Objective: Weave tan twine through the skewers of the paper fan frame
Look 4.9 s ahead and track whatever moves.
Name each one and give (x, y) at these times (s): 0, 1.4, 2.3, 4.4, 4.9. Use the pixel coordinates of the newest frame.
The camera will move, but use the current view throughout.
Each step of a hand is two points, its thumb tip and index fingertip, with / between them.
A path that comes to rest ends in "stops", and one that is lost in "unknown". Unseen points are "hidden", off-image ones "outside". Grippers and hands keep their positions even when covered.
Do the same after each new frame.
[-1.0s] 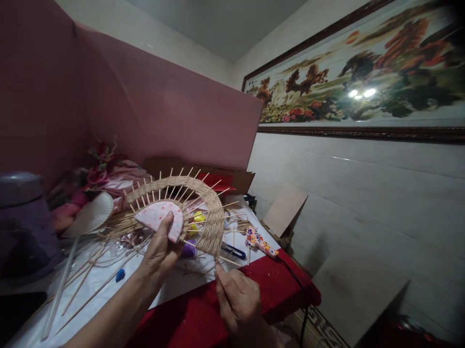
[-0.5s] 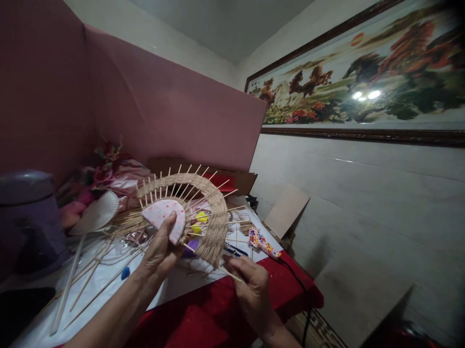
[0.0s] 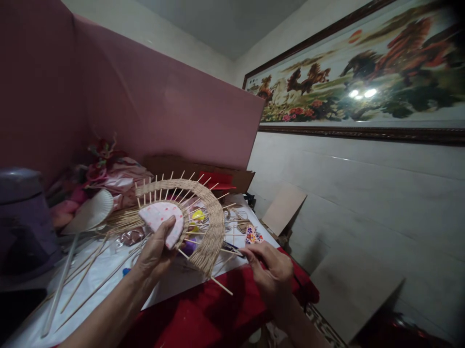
twine-woven skewer fan frame: (178, 209) (194, 222) (200, 226) (207, 230) (205, 231)
left hand: (177, 220)/(178, 218) (187, 227)/(189, 226) (193, 230)/(195, 231) (196, 235)/(199, 237) (194, 234)/(197, 238)
right hand: (245, 252)/(244, 252) (246, 244)/(244, 247) (250, 237)/(248, 239) (250, 227)/(252, 231) (253, 220)/(252, 224)

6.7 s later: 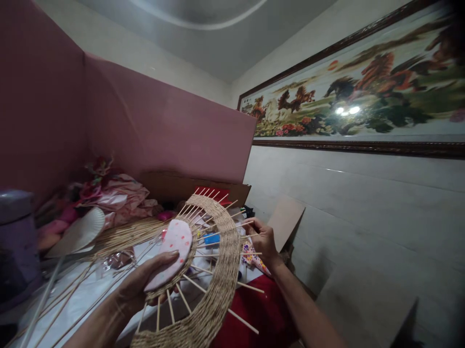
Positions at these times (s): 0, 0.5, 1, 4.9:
twine-woven skewer fan frame: (196, 253) (197, 259) (199, 258) (186, 222)
left hand: (179, 256)/(185, 266) (178, 259)/(184, 270) (180, 262)/(184, 269) (160, 229)/(169, 221)
right hand: (244, 224)/(242, 228) (249, 217)/(248, 220) (242, 222)/(245, 226) (181, 268)/(186, 250)

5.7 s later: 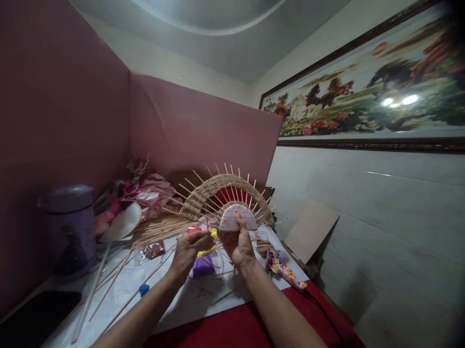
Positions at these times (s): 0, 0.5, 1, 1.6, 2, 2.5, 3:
twine-woven skewer fan frame: (231, 200) (222, 212) (216, 216) (218, 216) (224, 215) (227, 216) (231, 214)
left hand: (213, 237)/(213, 233) (209, 254)/(211, 249) (186, 231)/(187, 220) (189, 237)/(189, 218) (190, 237)/(192, 221) (179, 231)/(187, 229) (179, 223)/(184, 227)
right hand: (238, 215)/(234, 213) (233, 225)/(222, 223) (227, 229)/(222, 228) (225, 230)/(222, 228) (228, 230)/(224, 226) (231, 230)/(227, 225) (234, 228)/(233, 224)

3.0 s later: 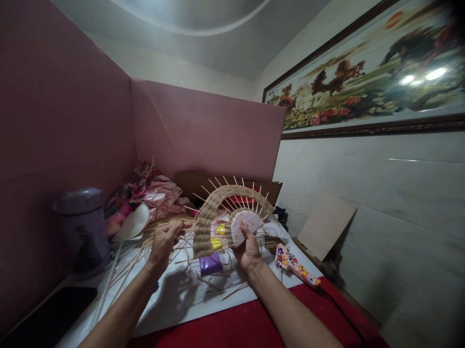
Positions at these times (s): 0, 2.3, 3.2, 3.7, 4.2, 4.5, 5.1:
twine-woven skewer fan frame: (235, 210) (242, 209) stops
left hand: (183, 221)/(189, 225) (192, 222)/(191, 239) (196, 232)/(197, 235) (199, 235)/(200, 236) (201, 230)/(204, 242) (203, 237)/(205, 243) (204, 235)/(206, 247)
right hand: (239, 224)/(238, 220) (246, 220)/(245, 219) (247, 220)/(247, 219) stops

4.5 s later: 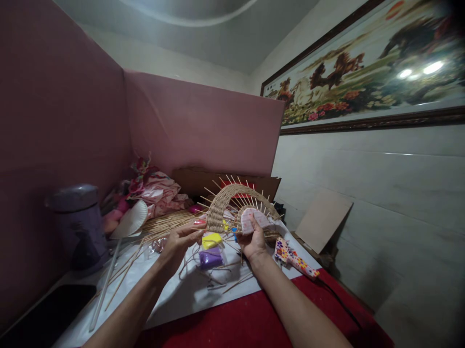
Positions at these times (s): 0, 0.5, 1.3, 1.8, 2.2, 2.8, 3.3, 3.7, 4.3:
left hand: (203, 232)/(204, 238) (203, 231)/(206, 242) (197, 232)/(193, 236) (195, 229)/(196, 231) (195, 228)/(193, 228) (205, 233)/(203, 231) (206, 231)/(205, 235) (207, 233)/(207, 236) (195, 230)/(196, 229)

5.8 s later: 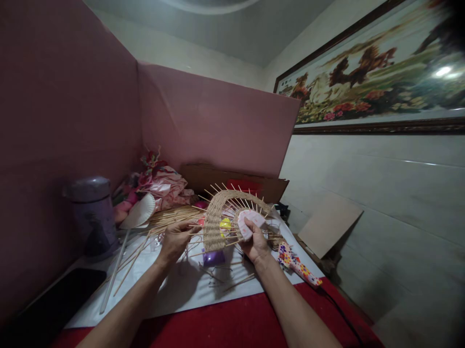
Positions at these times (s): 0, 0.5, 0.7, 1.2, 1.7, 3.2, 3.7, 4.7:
twine-woven skewer fan frame: (238, 212) (237, 214) (237, 214) (234, 212) (235, 213) (229, 221) (227, 222) (226, 224)
left hand: (202, 226)/(201, 227) (195, 226)/(190, 232) (195, 227)/(187, 233) (199, 231)/(193, 234) (194, 225)/(191, 230) (194, 226)/(186, 231) (192, 227)/(188, 228) (186, 220)/(184, 222)
right hand: (244, 220)/(243, 217) (243, 221)/(242, 219) (244, 221)/(243, 219) (240, 223)/(240, 219) (242, 222)/(240, 218) (238, 226)/(235, 225) (237, 229)/(234, 225) (236, 230)/(232, 225)

